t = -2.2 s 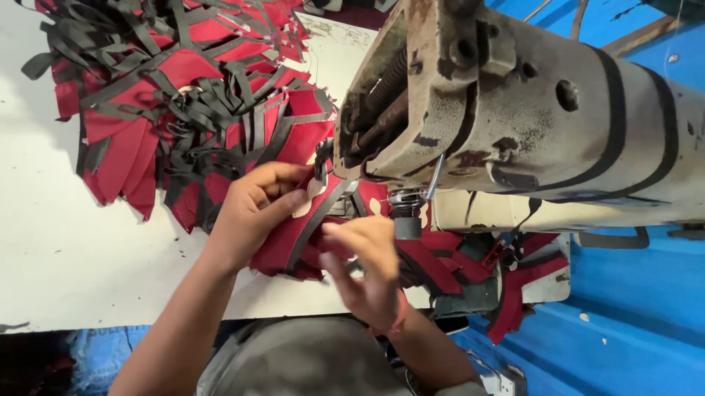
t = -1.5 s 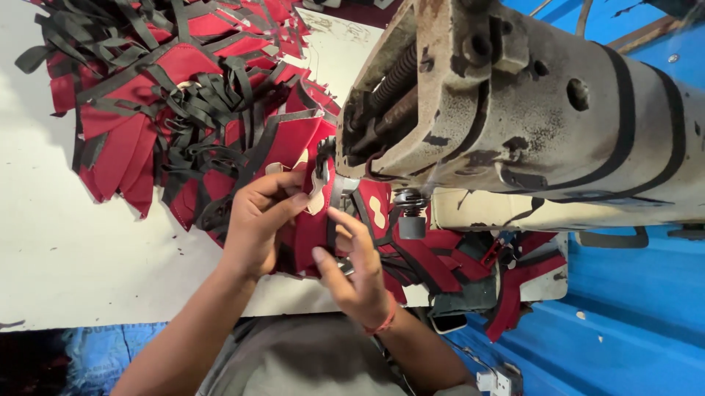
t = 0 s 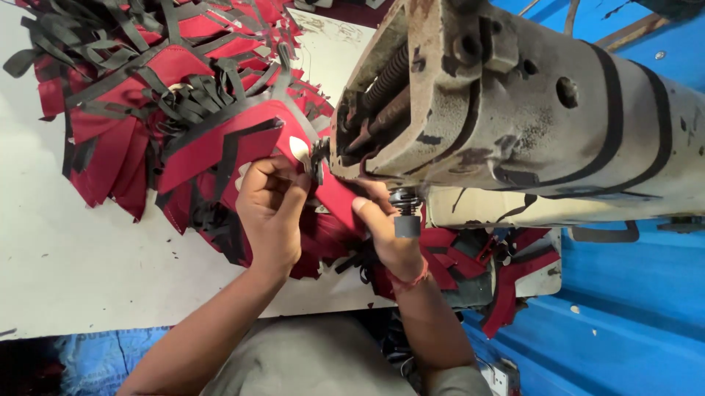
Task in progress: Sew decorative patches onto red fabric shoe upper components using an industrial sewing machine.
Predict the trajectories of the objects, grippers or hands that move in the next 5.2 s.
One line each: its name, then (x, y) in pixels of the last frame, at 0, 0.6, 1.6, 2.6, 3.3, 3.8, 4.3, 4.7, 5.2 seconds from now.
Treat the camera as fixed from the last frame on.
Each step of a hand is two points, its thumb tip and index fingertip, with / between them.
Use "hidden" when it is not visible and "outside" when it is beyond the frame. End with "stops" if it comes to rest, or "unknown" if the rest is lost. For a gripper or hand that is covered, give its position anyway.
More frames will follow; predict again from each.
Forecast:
red shoe upper with cream patches: (295, 154) (297, 153) (301, 215) (323, 201) (295, 178) (284, 133) stops
red shoe upper with cream patches: (380, 215) (380, 215) (380, 215) (380, 215) (380, 215) (438, 216) (360, 235) (331, 195) (305, 211)
left hand: (303, 181)/(290, 168) (300, 167)/(304, 165) (300, 189)/(309, 163) (313, 181)/(303, 146) (275, 160)/(278, 135) (332, 240)/(339, 222) (346, 253)/(347, 237) (305, 154)/(302, 161) (302, 198)/(309, 182)
right hand: (359, 204)/(348, 181) (360, 205)/(350, 192) (309, 246)/(317, 205) unknown

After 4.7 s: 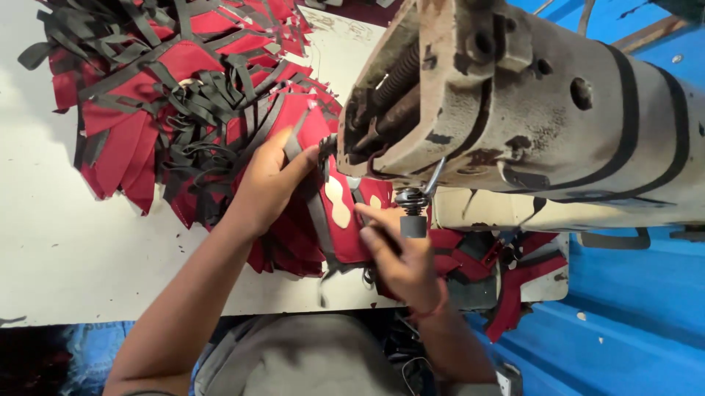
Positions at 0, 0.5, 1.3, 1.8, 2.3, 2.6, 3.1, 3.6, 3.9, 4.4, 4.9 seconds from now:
red shoe upper with cream patches: (333, 198) (307, 213) (323, 181) (328, 180) (323, 171) (320, 161) (316, 154) (304, 208) (302, 207) (322, 189) (317, 189)
left hand: (310, 154)/(307, 161) (306, 197)/(313, 182) (316, 200)/(312, 188) (316, 178)/(311, 173) (314, 172)/(318, 162) (310, 169)/(297, 154) (275, 134)/(285, 108) (297, 185)/(302, 173) (292, 188)/(304, 173) (316, 199)/(312, 177) (310, 176)/(310, 150)
right hand: (364, 234)/(360, 210) (314, 260)/(329, 214) (361, 230)/(343, 192) (351, 226)/(343, 198) (348, 219)/(339, 190) (370, 185)/(354, 169) (335, 217)/(362, 178) (324, 251)/(327, 222) (289, 256)/(297, 223) (346, 234)/(346, 198) (321, 236)/(335, 194)

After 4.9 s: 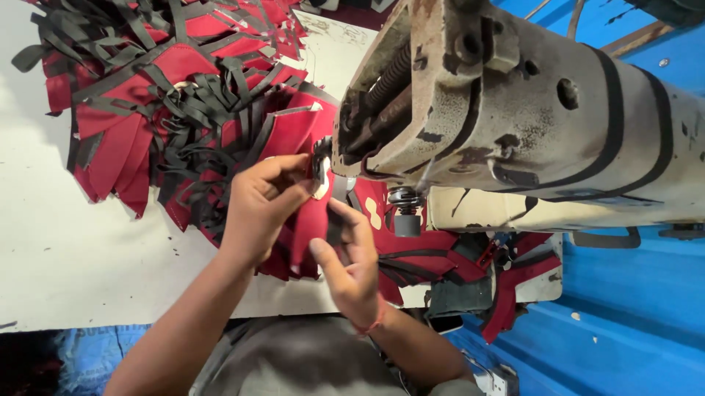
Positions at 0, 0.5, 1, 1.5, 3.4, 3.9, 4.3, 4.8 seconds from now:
red shoe upper with cream patches: (314, 198) (313, 175) (307, 160) (316, 163) (314, 214) (326, 210) (280, 183) (259, 178)
red shoe upper with cream patches: (386, 229) (386, 229) (386, 229) (386, 229) (386, 229) (386, 229) (386, 229) (398, 239)
left hand: (306, 184)/(306, 159) (301, 177)/(305, 158) (304, 177)/(293, 163) (304, 160)/(303, 144) (313, 181)/(313, 157) (319, 193)/(297, 131) (275, 162)/(277, 137) (308, 219)/(308, 206)
right hand: (318, 243)/(331, 201) (326, 232)/(332, 189) (354, 205)/(345, 180) (358, 199)/(352, 189) (654, 246)/(662, 245) unknown

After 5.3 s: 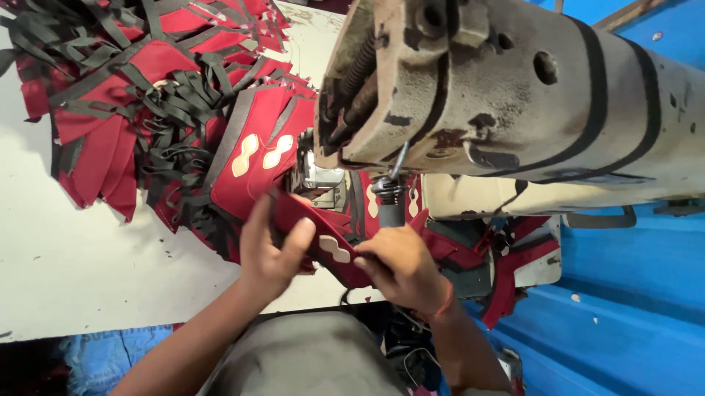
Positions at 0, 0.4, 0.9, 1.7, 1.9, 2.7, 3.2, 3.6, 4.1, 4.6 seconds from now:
red shoe upper with cream patches: (322, 240) (306, 194) (283, 207) (303, 173) (305, 174) (294, 156) (288, 150) (279, 200) (285, 207) (304, 196)
left hand: (312, 228)/(310, 206) (286, 164)/(283, 137) (288, 193)/(296, 176) (305, 193)/(294, 172) (301, 186)/(293, 168) (291, 171)/(275, 154) (243, 134)/(257, 113) (287, 181)/(298, 167) (284, 185)/(295, 172) (296, 194)/(297, 178)
right hand: (362, 262)/(362, 249) (331, 243)/(332, 209) (297, 254)/(311, 205) (359, 214)/(333, 182) (340, 225)/(326, 190) (340, 197)/(335, 179) (322, 209)/(341, 177) (347, 167)/(350, 147) (279, 248)/(284, 223) (320, 242)/(328, 204)

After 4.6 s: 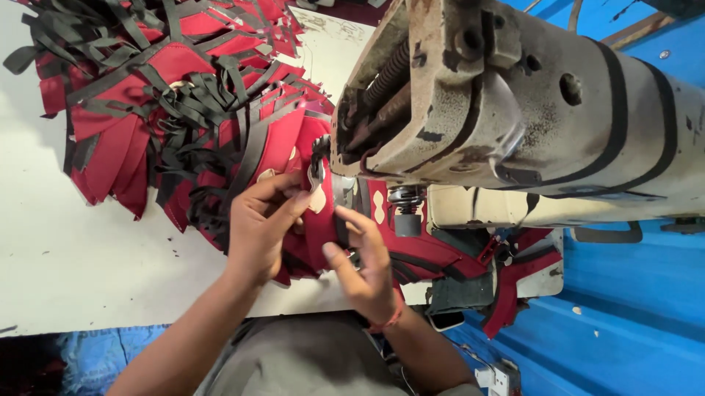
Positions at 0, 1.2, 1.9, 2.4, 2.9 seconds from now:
red shoe upper with cream patches: (317, 204) (311, 170) (301, 158) (309, 177) (320, 193)
left hand: (306, 200)/(307, 184) (303, 172)/(298, 153) (295, 173)/(295, 167) (306, 165)/(322, 152) (311, 198)/(308, 171)
right hand: (329, 248)/(338, 212) (341, 219)/(337, 181) (363, 198)/(363, 182) (367, 180)/(358, 163) (329, 218)/(332, 204)

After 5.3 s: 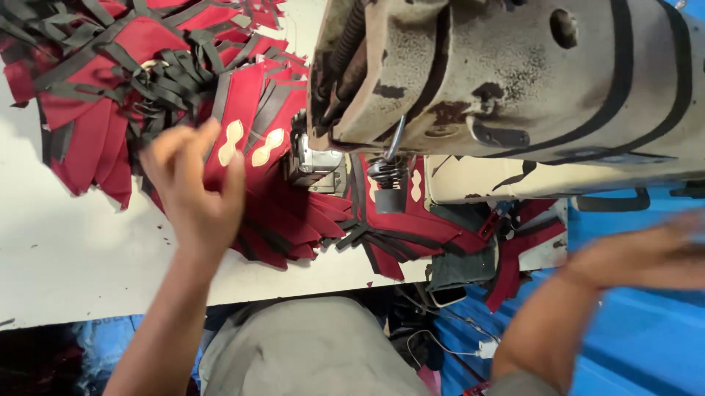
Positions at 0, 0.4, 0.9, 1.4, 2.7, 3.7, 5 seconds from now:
red shoe upper with cream patches: (386, 218) (383, 218) (370, 221) (315, 228) (268, 199) (292, 164) (282, 140)
left hand: (239, 161)/(228, 139) (334, 238)/(335, 221) (344, 245)/(346, 227) (334, 240)/(328, 207) (272, 179)/(289, 156) (302, 181)/(291, 164) (286, 160)/(266, 155)
right hand: (631, 221)/(650, 215) (378, 219)/(395, 207) (372, 229)/(393, 210) (355, 246)/(349, 218) (284, 248)/(302, 190) (358, 193)/(335, 179) (341, 173)/(342, 160)

